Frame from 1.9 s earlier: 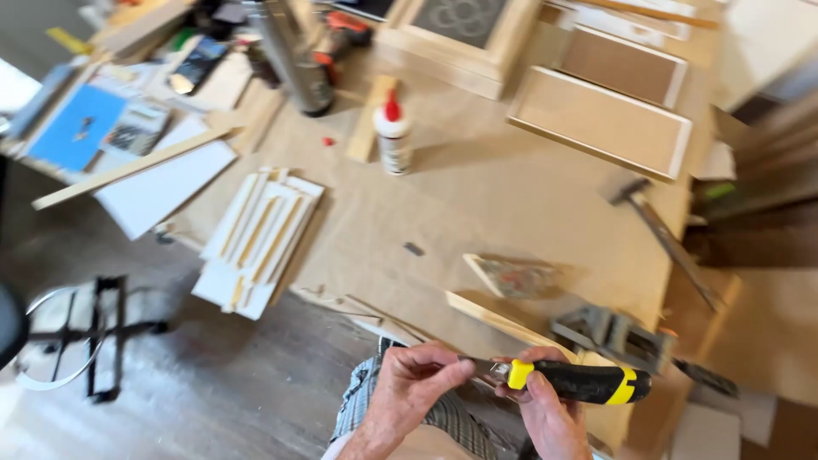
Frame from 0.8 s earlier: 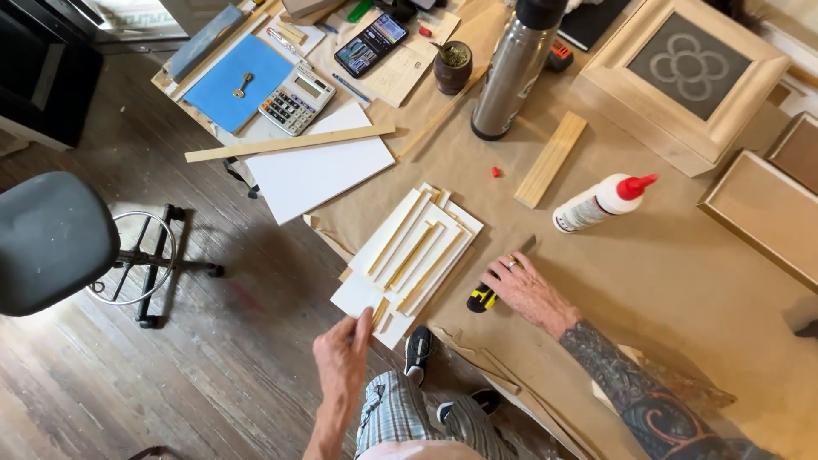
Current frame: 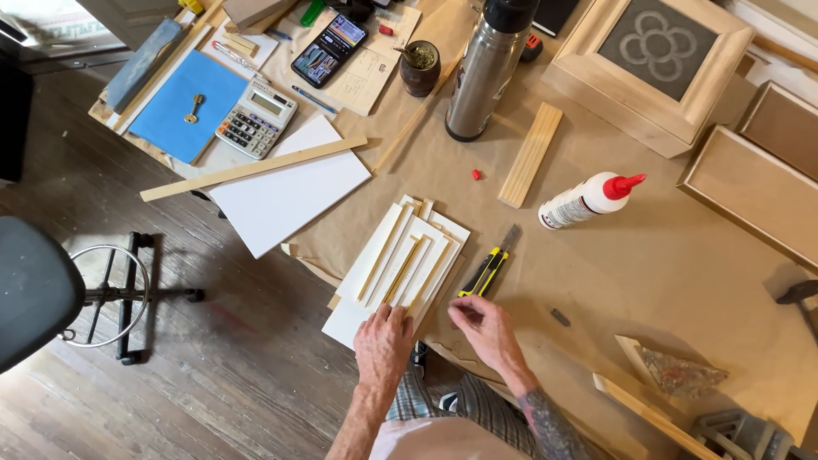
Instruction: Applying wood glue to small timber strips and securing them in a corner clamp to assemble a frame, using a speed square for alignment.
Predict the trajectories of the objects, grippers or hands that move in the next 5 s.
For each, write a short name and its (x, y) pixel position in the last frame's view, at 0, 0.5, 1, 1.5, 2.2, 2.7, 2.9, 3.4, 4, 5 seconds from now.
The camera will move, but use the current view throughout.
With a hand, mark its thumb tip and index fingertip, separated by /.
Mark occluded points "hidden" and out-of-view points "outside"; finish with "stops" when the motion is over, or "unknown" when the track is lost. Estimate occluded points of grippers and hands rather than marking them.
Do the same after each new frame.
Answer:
white and gold moulding strip: (428, 275) (445, 291) (404, 308) (381, 319) (434, 314) (584, 379) (624, 398) (704, 451) outside (665, 459)
white and gold moulding strip: (408, 270) (408, 270) (408, 270) (409, 275) (473, 335) (585, 392) (622, 411) outside outside outside
left hand: (409, 317)/(402, 320) (429, 333)/(420, 331) (400, 351)/(390, 318) (379, 344)/(369, 321) (428, 341)/(422, 310) (581, 418)/(572, 360) (603, 433)/(607, 381) outside/(734, 455) outside outside
right hand: (452, 316)/(451, 307) (437, 293)/(438, 296) (430, 294)/(428, 281) (449, 252)/(419, 233) (517, 326)/(510, 309) (633, 384)/(626, 361) (661, 410)/(669, 385) outside/(751, 431) outside/(764, 457) (679, 453)/(702, 436)

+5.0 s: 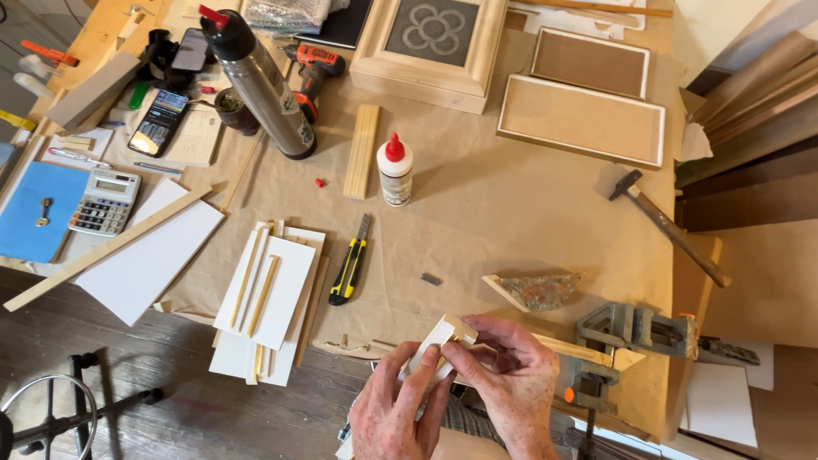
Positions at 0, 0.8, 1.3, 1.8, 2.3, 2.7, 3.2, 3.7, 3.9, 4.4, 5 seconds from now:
white glue bottle with red nozzle: (395, 172) (436, 187) (484, 192) (654, 210) (608, 212) (606, 208) (617, 208) (613, 211) (618, 210) (615, 203) (603, 188)
white and gold moulding strip: (422, 354) (323, 379) (380, 350) (391, 377) (399, 394) (397, 397) (399, 397) (400, 398) (401, 397) (400, 401) (397, 402)
white and gold moulding strip: (438, 365) (339, 383) (393, 363) (406, 396) (414, 417) (412, 419) (414, 421) (415, 420) (416, 419) (415, 425) (411, 427)
left hand: (446, 371)/(433, 348) (340, 388)/(326, 367) (400, 376)/(385, 348) (417, 407)/(402, 372) (430, 422)/(410, 393) (429, 426)/(410, 393) (431, 429)/(414, 392) (431, 428)/(416, 390) (432, 429)/(417, 390) (432, 435)/(416, 397) (431, 437)/(413, 399)
right hand: (446, 346)/(464, 326) (445, 166)/(435, 172) (679, 251)/(655, 229) (712, 251)/(608, 146) (629, 209)/(554, 160) (612, 203)/(549, 161) (603, 217)/(555, 163) (590, 219)/(551, 164) (595, 222)/(556, 163) (587, 221)/(550, 163) (575, 206)/(543, 148)

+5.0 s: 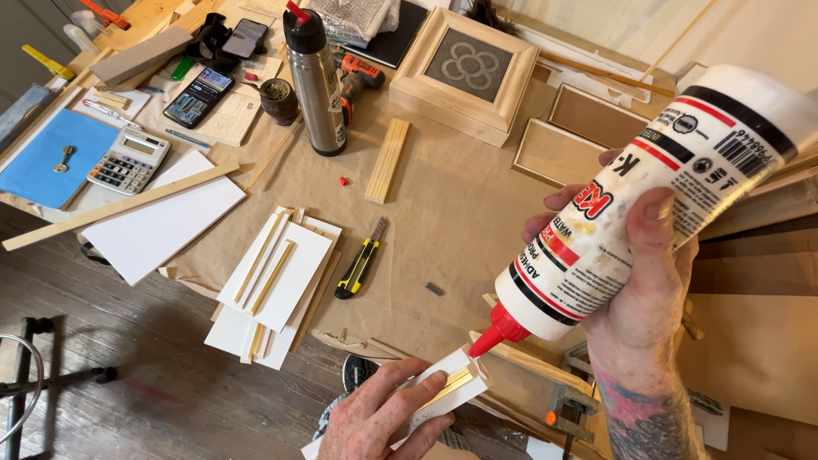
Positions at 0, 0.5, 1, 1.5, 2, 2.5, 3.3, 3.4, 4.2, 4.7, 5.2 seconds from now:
white glue bottle with red nozzle: (643, 208) (640, 186) (461, 212) (460, 182) (448, 193) stops
white and gold moulding strip: (422, 379) (425, 378) (378, 351) (348, 322) (397, 347) (457, 414) (455, 430) (455, 431) (447, 441) (448, 445) (453, 445)
white and gold moulding strip: (437, 401) (440, 400) (396, 368) (364, 338) (426, 359) (453, 391) (504, 449) (504, 452) hidden hidden outside
left hand: (449, 416)/(440, 377) (449, 414)/(439, 376) (400, 379)/(390, 344) (347, 344)/(356, 328) (402, 362)/(412, 350) (472, 420)/(474, 411) (474, 452)/(483, 435) (471, 456)/(482, 437) outside/(477, 447) outside/(479, 452) outside/(482, 451)
right hand: (644, 205)/(603, 168) (666, 177)/(609, 140) (457, 228)/(454, 200) (437, 207)/(439, 207) (483, 317)/(454, 303) (632, 398)/(529, 368) (527, 442)/(557, 441) (529, 438)/(555, 433) (550, 444)/(542, 416) (560, 452)/(567, 454) (561, 455)/outside

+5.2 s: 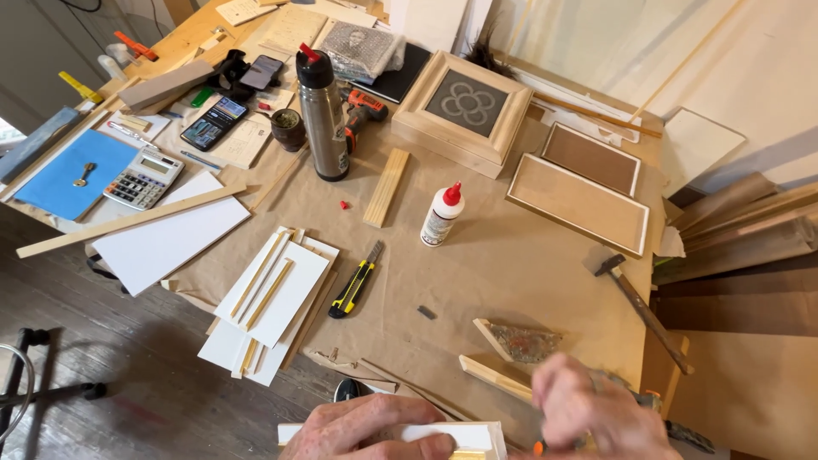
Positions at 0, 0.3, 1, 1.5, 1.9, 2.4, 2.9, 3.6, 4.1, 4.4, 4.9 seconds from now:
white and gold moulding strip: (419, 434) (416, 427) (417, 402) (419, 403) (416, 399) (416, 395) (418, 395) (424, 380) (463, 399) (545, 458) outside
white and gold moulding strip: (467, 456) (460, 449) (438, 429) (442, 429) (437, 425) (434, 426) (437, 423) (443, 405) (478, 416) (550, 418) (602, 421)
left hand: outside/(446, 441) (431, 449)/(443, 430) (427, 411)/(434, 391) (427, 408)/(436, 391) (434, 418)/(436, 388) (426, 430)/(435, 398) (448, 429)/(437, 393) (452, 420)/(444, 379) (541, 445)/(543, 443) outside outside
right hand: (516, 444)/outside (499, 428)/(520, 448) (467, 408)/(512, 440) (484, 393)/(522, 420) (475, 414)/(512, 431) (515, 423)/(536, 441) (487, 418)/(520, 430) (507, 412)/(540, 425) outside/(563, 336) outside/(593, 409) (619, 445)/(610, 398)

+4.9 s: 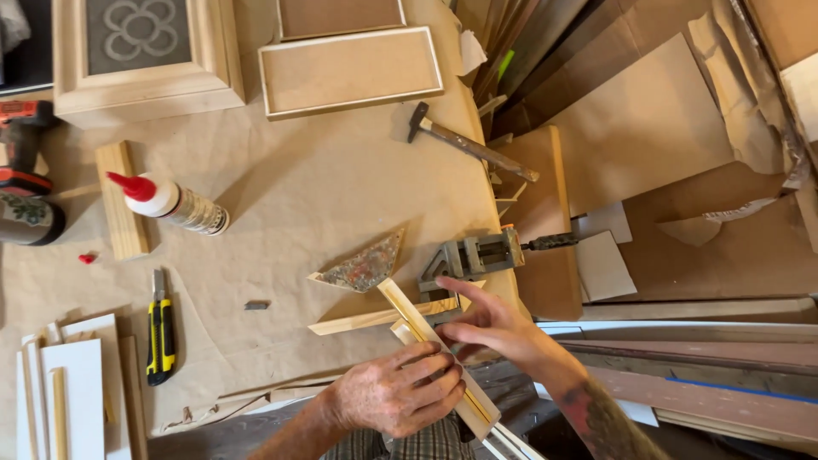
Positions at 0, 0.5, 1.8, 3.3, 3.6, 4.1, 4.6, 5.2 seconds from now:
white and gold moulding strip: (432, 371) (407, 309) (414, 301) stops
white and gold moulding strip: (419, 326) (473, 235) (466, 226) stops
paint-stained triangular square: (364, 267) (364, 267) (364, 267) (444, 255) (446, 256) (445, 262) stops
left hand: (449, 395)/(460, 387) (413, 313)/(427, 297) (371, 323)/(366, 305) (433, 251)/(441, 234) (437, 251)/(443, 234) (440, 255)/(443, 238) stops
right hand: (448, 335)/(435, 283) (468, 231)/(497, 184) (511, 367)/(492, 357) (457, 227)/(468, 198) (460, 228)/(469, 199) (459, 218)/(464, 200) stops

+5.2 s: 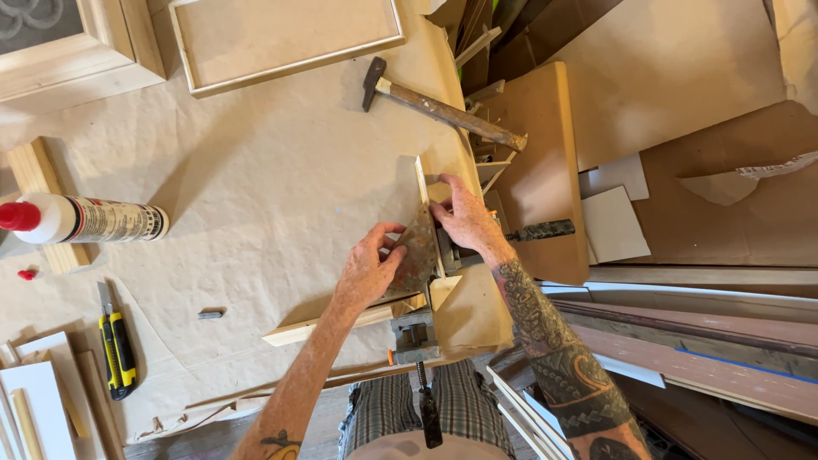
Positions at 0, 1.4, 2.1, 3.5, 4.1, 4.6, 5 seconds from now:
white and gold moulding strip: (428, 216) (410, 215) stops
left hand: (407, 250)/(407, 232) (344, 331)/(353, 314) (384, 324)/(415, 311) (403, 322)/(411, 313) stops
right hand: (426, 206)/(439, 178) (425, 287)/(379, 251) (452, 400)/(466, 369) (428, 433)/(459, 409) (448, 407)/(432, 424) (450, 399)/(414, 408) (441, 404)/(435, 406)

